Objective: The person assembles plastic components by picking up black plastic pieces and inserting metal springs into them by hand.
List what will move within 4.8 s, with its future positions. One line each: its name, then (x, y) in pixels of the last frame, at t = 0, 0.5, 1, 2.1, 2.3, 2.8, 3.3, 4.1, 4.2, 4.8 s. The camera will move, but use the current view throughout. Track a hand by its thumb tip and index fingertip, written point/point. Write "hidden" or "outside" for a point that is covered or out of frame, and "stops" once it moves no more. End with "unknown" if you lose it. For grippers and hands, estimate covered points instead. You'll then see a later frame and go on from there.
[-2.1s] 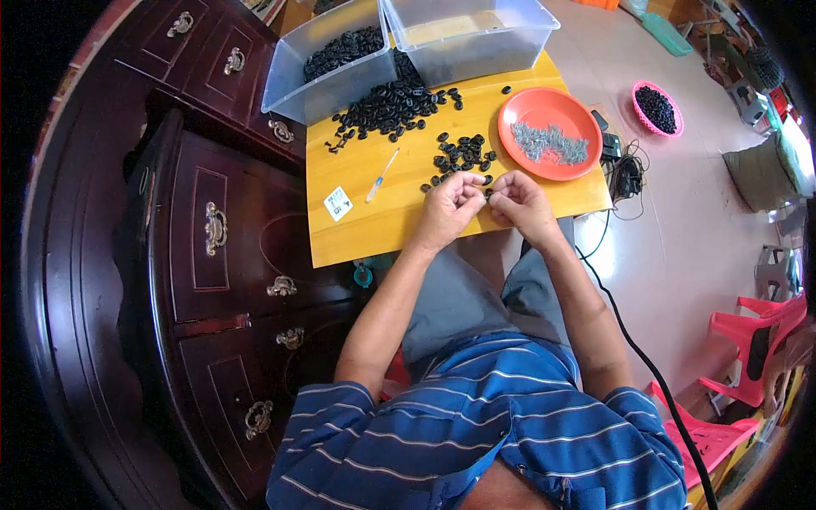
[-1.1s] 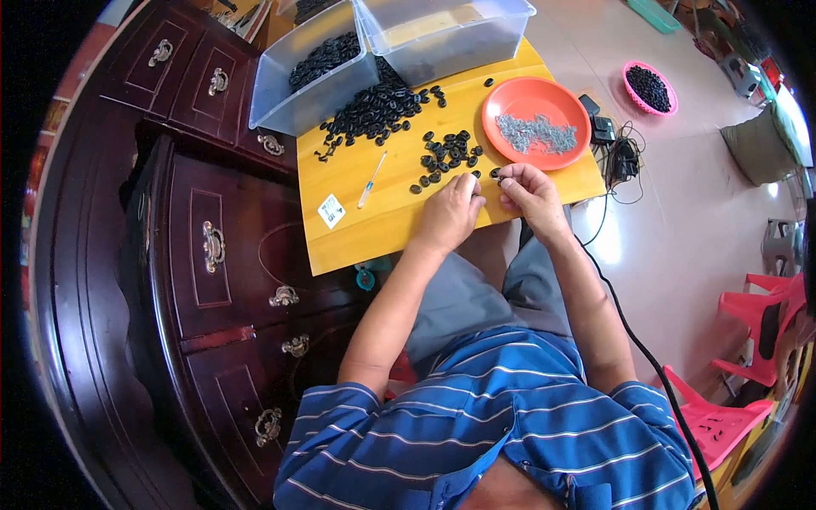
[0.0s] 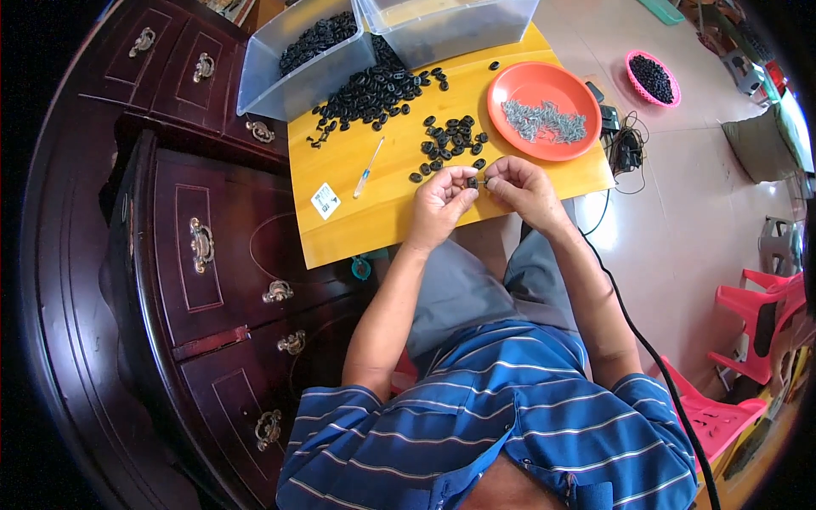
black oval cord-lock shell: (473, 182) (461, 181) (471, 184) (473, 185) (474, 187) (478, 190) (476, 184) (480, 186) (482, 185) (419, 159)
left hand: (476, 193)/(475, 175) (463, 188)/(463, 171) (474, 194)/(474, 175) (475, 195)/(477, 173) (476, 196)/(478, 175) (478, 199)/(484, 179) (487, 197)/(479, 160) (483, 193)/(484, 174) (484, 192)/(484, 173) (420, 162)/(419, 152)
right hand: (491, 183)/(489, 179) (490, 184)/(489, 178) (490, 185)/(489, 182) (490, 185)/(489, 181) (490, 186)/(488, 182) (487, 190)/(485, 189) (484, 179)/(480, 183) (492, 177)/(488, 183) (492, 178)/(488, 183) (496, 226)/(491, 240)

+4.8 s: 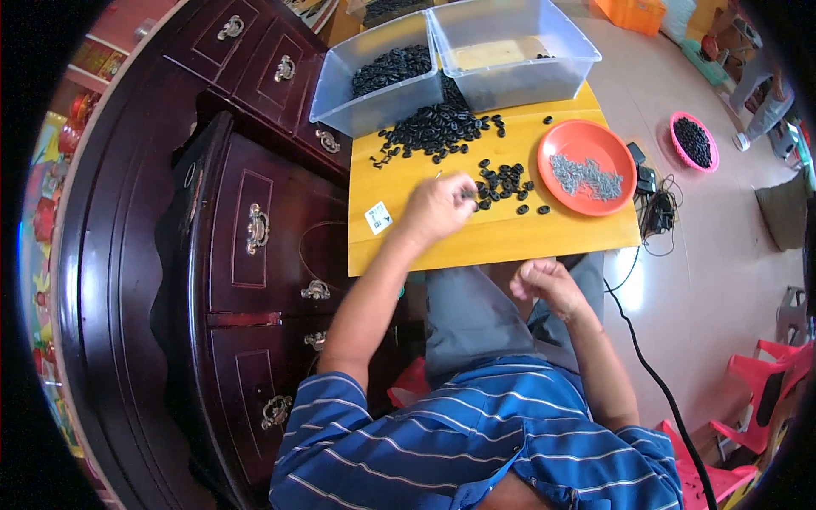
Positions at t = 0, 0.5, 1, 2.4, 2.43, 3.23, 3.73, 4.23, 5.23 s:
left hand: (467, 197)/(468, 188) (459, 222)/(453, 185) (476, 248)/(467, 210) (469, 211)/(457, 182) (469, 210)/(457, 183) (469, 215)/(458, 185) (469, 216)/(458, 185) (467, 203)/(481, 176) (477, 208)/(488, 186)
right hand: (527, 265)/(520, 278) (536, 229)/(535, 220) (529, 212)/(530, 200) (507, 258)/(500, 262) (507, 256)/(501, 260) (505, 274)/(500, 279) (511, 278)/(506, 284) (510, 232)/(508, 238) (513, 215)/(516, 208)

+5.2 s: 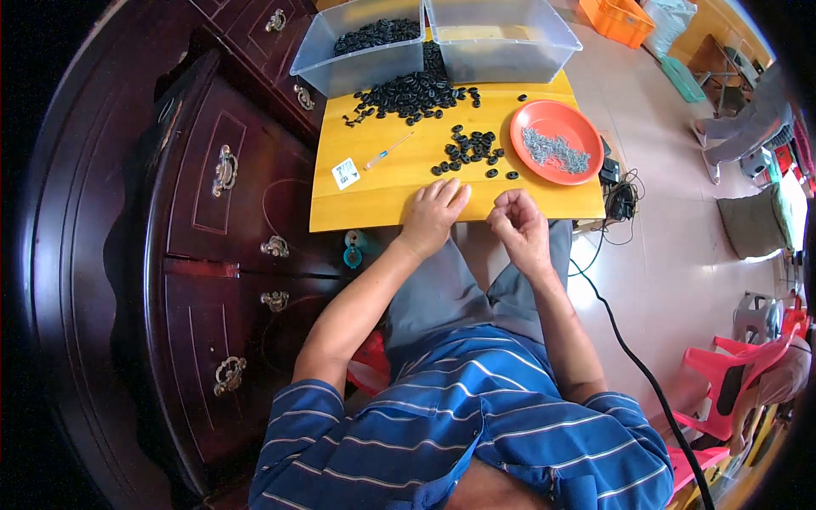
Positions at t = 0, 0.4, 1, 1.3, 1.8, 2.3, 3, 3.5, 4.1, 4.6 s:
black cord-lock insert: (455, 166) (455, 166) (448, 176) (451, 177) (456, 178) (462, 180) (465, 197) (467, 197) (470, 197) (486, 198)
left hand: (452, 211)/(467, 188) (450, 225)/(463, 200) (450, 183)/(447, 174) (447, 179)/(442, 173) (441, 181)/(436, 177) (465, 183)/(461, 184) (462, 195)/(459, 196) (465, 200)/(467, 188) (469, 192)/(469, 193) (487, 199)/(486, 201)
right hand: (496, 215)/(499, 208) (493, 187)/(497, 184) (486, 192)/(485, 189) (481, 191)/(482, 194) (471, 193)/(473, 196) (470, 192)/(467, 190) (476, 200)/(475, 202) (485, 200)/(486, 200) (494, 199)/(492, 197) (501, 195)/(501, 192)

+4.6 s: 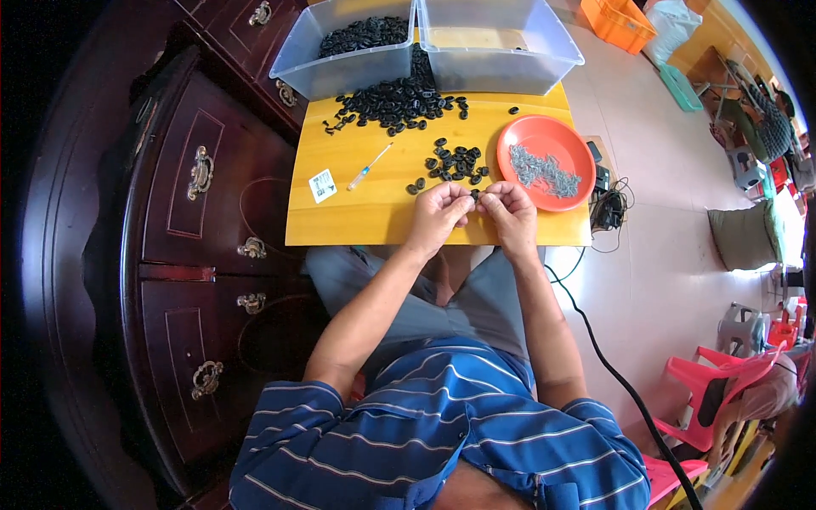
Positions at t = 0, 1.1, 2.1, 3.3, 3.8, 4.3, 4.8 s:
black cord-lock insert: (474, 194) (485, 195) (489, 195) (494, 196) stops
small metal spring: (479, 195) (489, 196) (492, 198) (498, 196) stops
left hand: (471, 198)/(471, 200) (479, 198)/(479, 201) (483, 198)/(482, 202) (492, 200)/(490, 203) stops
right hand: (487, 195)/(487, 191) (493, 198)/(495, 191) (496, 201)/(497, 195) (505, 196)/(511, 187) (509, 200)/(517, 184) stops

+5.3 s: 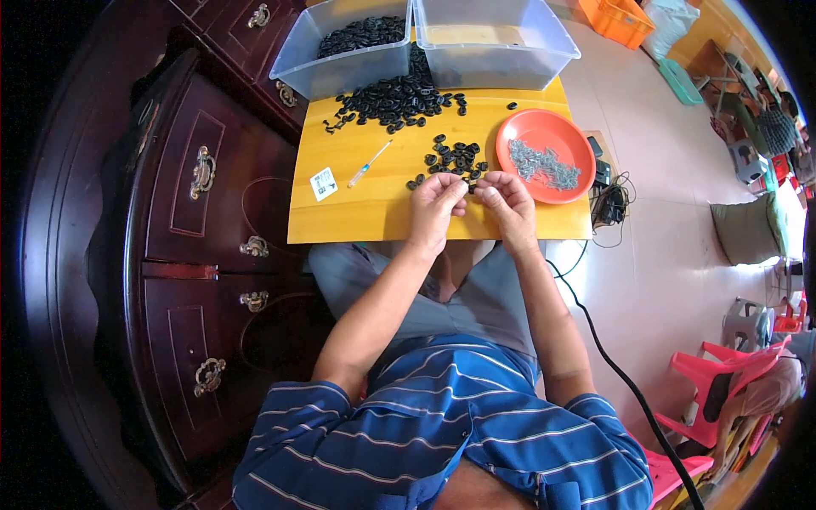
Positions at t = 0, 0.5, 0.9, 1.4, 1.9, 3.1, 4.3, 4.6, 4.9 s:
black oval cord-lock shell: (411, 185) (411, 185) (411, 185) (411, 185) (411, 185) hidden (452, 175) stops
left hand: (463, 183)/(463, 184) (479, 188)/(478, 187) (482, 187)/(483, 189) (475, 192)/(475, 196) (477, 197)/(477, 199) (421, 189)/(416, 180) (444, 187)/(444, 175) (444, 179)/(445, 172) (448, 180)/(451, 175)
right hand: (488, 189)/(488, 177) (490, 191)/(486, 190) stops

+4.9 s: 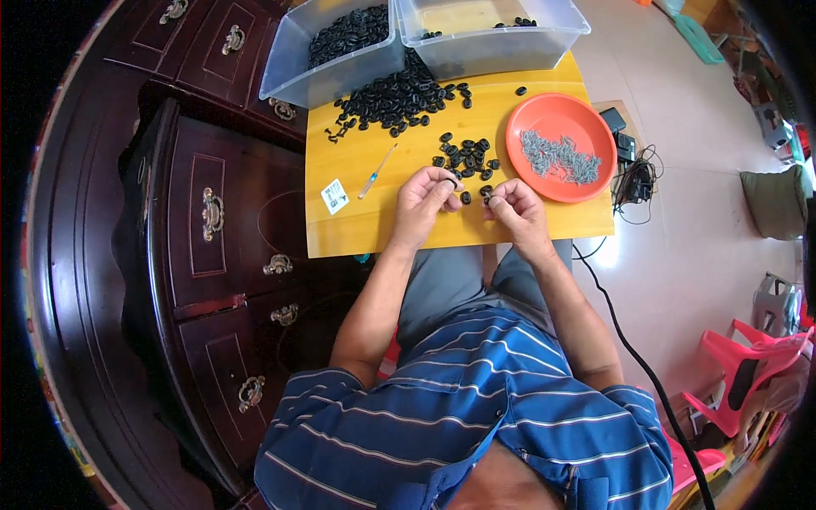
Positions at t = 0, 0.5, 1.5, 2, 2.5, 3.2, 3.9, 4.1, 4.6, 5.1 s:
black oval cord-lock shell: (451, 182) (454, 196) (468, 197) (471, 198) (474, 200) (476, 199) (470, 191) (463, 188) hidden hidden
left hand: (450, 184)/(452, 177) (457, 200)/(458, 186) (472, 203)/(473, 185) (472, 204)/(477, 187) (474, 205)/(479, 189) (474, 202)/(485, 192) (472, 199)/(476, 186) (465, 197)/(468, 181) (438, 200)/(439, 186) (468, 197)/(465, 198)

